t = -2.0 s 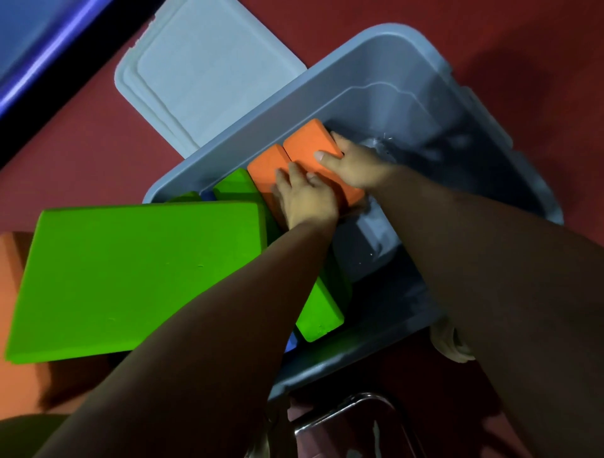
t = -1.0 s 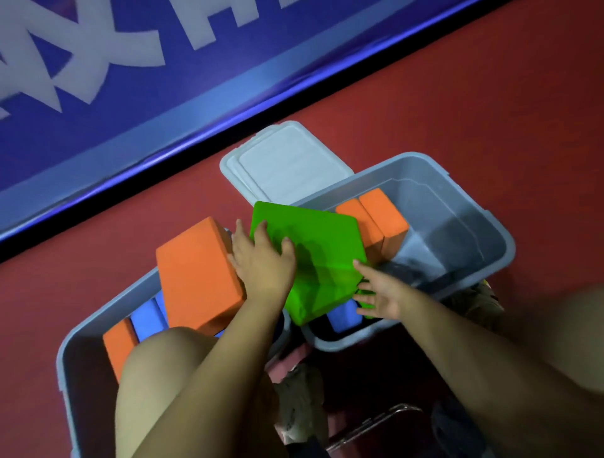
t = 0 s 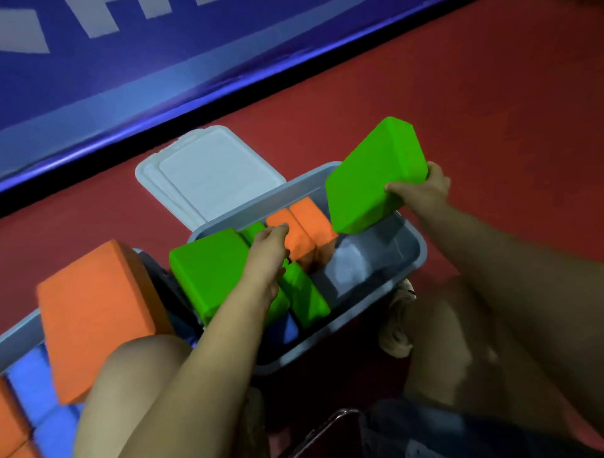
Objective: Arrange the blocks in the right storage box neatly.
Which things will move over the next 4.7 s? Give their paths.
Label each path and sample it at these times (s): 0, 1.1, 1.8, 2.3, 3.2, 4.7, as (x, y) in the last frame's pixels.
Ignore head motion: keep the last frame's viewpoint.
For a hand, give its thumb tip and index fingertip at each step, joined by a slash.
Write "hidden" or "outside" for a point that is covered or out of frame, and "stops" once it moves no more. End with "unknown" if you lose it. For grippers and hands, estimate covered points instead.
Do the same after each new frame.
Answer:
green foam block: (375, 176) (336, 211) (333, 202) (327, 207) (336, 206) (336, 206)
green foam block: (217, 271) (217, 271) (217, 271) (217, 271) (228, 289) (361, 230)
orange foam block: (99, 312) (99, 312) (99, 312) (99, 312) (109, 314) (284, 256)
left hand: (286, 224)/(291, 232) (310, 241)/(314, 243) (303, 241)/(307, 244) (296, 245)/(300, 248) (55, 329)/(44, 334) (260, 232)/(239, 226)
right hand: (383, 185)/(418, 168) (329, 231)/(348, 206) (335, 218)/(354, 206) (325, 221)/(345, 209) (241, 316)/(257, 325) (358, 241)/(383, 203)

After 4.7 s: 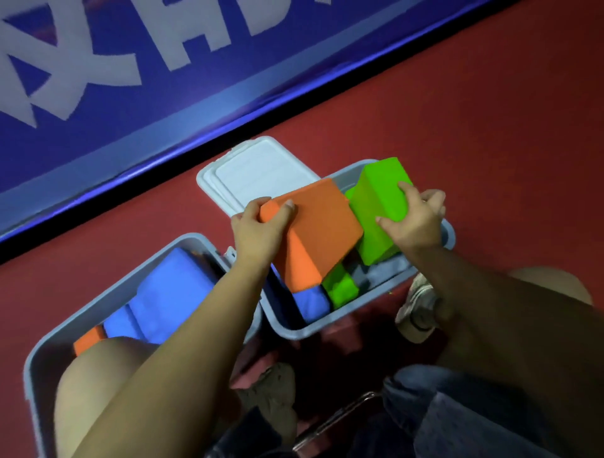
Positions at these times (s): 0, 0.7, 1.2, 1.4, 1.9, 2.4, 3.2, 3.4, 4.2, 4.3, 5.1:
green foam block: (380, 208) (397, 204) (398, 194) (401, 193) (397, 197) (389, 199) (373, 219) (371, 233) (373, 234) (373, 236) (375, 242)
orange foam block: (313, 232) (353, 239) (354, 237) (357, 243) (362, 261) (364, 256) (356, 258) (353, 257) (358, 262) stops
left hand: (291, 202)/(276, 200) (360, 188)/(329, 201) (359, 189)/(336, 196) (360, 195)/(339, 207) (366, 217)/(339, 232) (361, 278)/(364, 253) (353, 279)/(357, 264) (356, 278)/(355, 264) (362, 252)/(374, 229) (362, 253)/(374, 232) unknown
right hand: (377, 217)/(401, 184) (392, 203)/(405, 177) (394, 190)/(404, 163) (398, 189)/(409, 162) (395, 191)/(403, 163) (389, 197)/(397, 169) (375, 233)/(385, 197) (376, 260)/(386, 216) (389, 278)/(383, 234) (394, 284)/(383, 238) (386, 291)/(383, 247)

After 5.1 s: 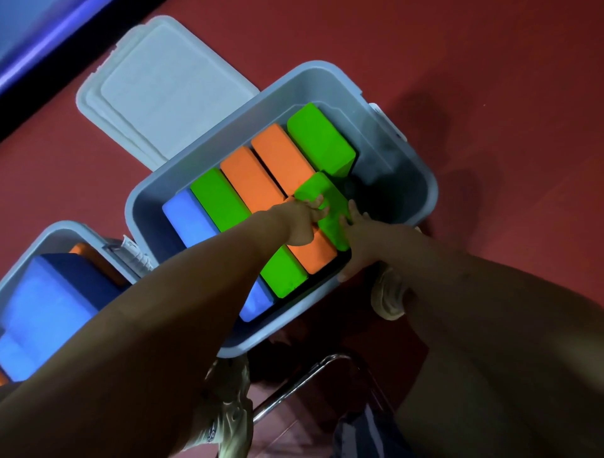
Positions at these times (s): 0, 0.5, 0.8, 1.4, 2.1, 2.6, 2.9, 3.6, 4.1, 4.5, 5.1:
blue foam block: (52, 307) (52, 307) (52, 307) (52, 307) (66, 328) (71, 306) (74, 266) (376, 152) (373, 154) (359, 176) (345, 164)
right hand: (341, 283)/(338, 211) (339, 274)/(344, 207) (326, 266)/(337, 209) (213, 319)/(229, 287) (113, 347)/(143, 312) (74, 329)/(137, 280) (86, 298)/(146, 250) (396, 159)/(503, 87) (381, 165)/(386, 84) (358, 188)/(362, 127) (351, 186)/(357, 161)

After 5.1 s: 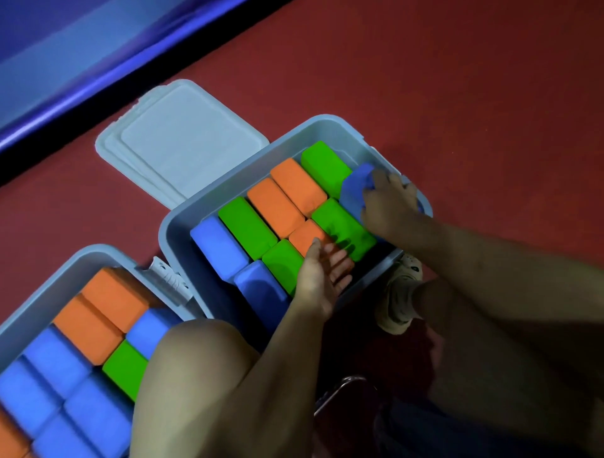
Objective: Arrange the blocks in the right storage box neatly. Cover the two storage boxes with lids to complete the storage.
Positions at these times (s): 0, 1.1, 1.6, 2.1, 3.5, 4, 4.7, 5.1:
blue foam block: (361, 189) (371, 199) (364, 204) (363, 212) stops
white plastic box lid: (187, 139) (187, 139) (187, 139) (187, 139) (187, 139) (196, 143) (188, 55) (277, 148)
left hand: (319, 239)/(340, 244) (313, 226)/(334, 234) (306, 227)/(327, 237) (272, 228)/(299, 236) (164, 169)/(174, 179) (193, 194)/(194, 197) (153, 81)/(137, 80) (102, 257)/(146, 253)
right hand: (367, 206)/(369, 187) (365, 236)/(368, 196) (352, 248)/(360, 207) (346, 245)/(357, 219) (194, 154)/(200, 156) (208, 178)/(209, 172) (188, 38)/(213, 62) (391, 171)/(400, 134)

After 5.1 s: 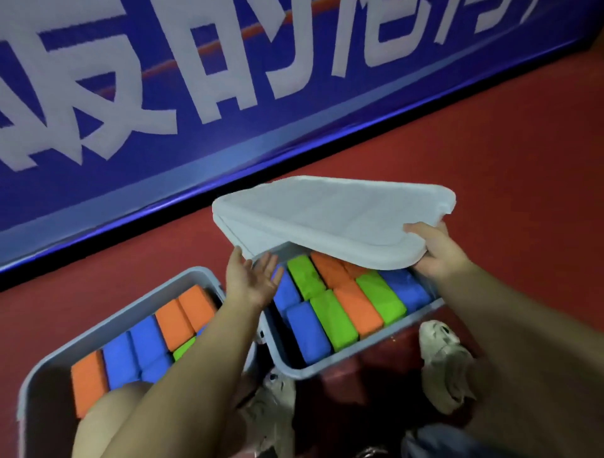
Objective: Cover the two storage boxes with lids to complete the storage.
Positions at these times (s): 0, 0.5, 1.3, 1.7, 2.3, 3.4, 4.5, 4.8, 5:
white plastic box lid: (338, 217) (358, 260) (354, 282) (353, 289) (352, 288) (360, 284) (356, 289) (346, 292) (340, 291)
left hand: (244, 244)/(255, 257) (243, 300)/(241, 307) (290, 350)/(264, 351) (296, 366)/(288, 366) (283, 331)/(279, 340) (278, 322)/(272, 337) (285, 306)/(271, 297) (347, 277)/(334, 264) (384, 275)/(373, 260)
right hand: (400, 226)/(410, 211) (439, 268)/(435, 237) (415, 272)/(428, 252) (390, 291)/(394, 272) (372, 292)/(376, 279) (356, 307)/(347, 291) (365, 296)/(360, 281) (426, 271)/(430, 259) (424, 265)/(437, 259)

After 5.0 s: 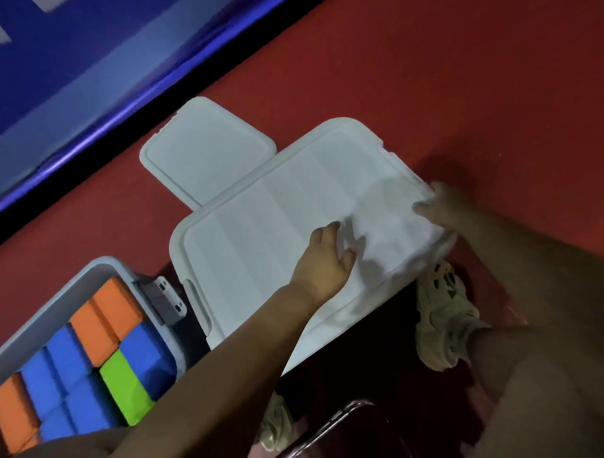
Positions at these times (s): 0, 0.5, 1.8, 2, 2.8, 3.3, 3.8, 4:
white plastic box lid: (206, 151) (206, 151) (206, 151) (206, 151) (206, 151) (206, 157) (189, 147) (148, 136)
left hand: (351, 244)/(336, 218) (378, 227)/(360, 209) (289, 215)/(275, 213) (173, 229)/(178, 229) (181, 199)/(193, 213) (194, 196)/(203, 206) (177, 176)/(175, 172) (119, 156)/(118, 154)
right hand: (411, 206)/(429, 189) (396, 185)/(413, 185) (316, 198)/(330, 171) (245, 248)/(264, 209) (198, 181)/(200, 170) (224, 184)/(232, 179) (207, 161)/(215, 163) (150, 136)/(161, 139)

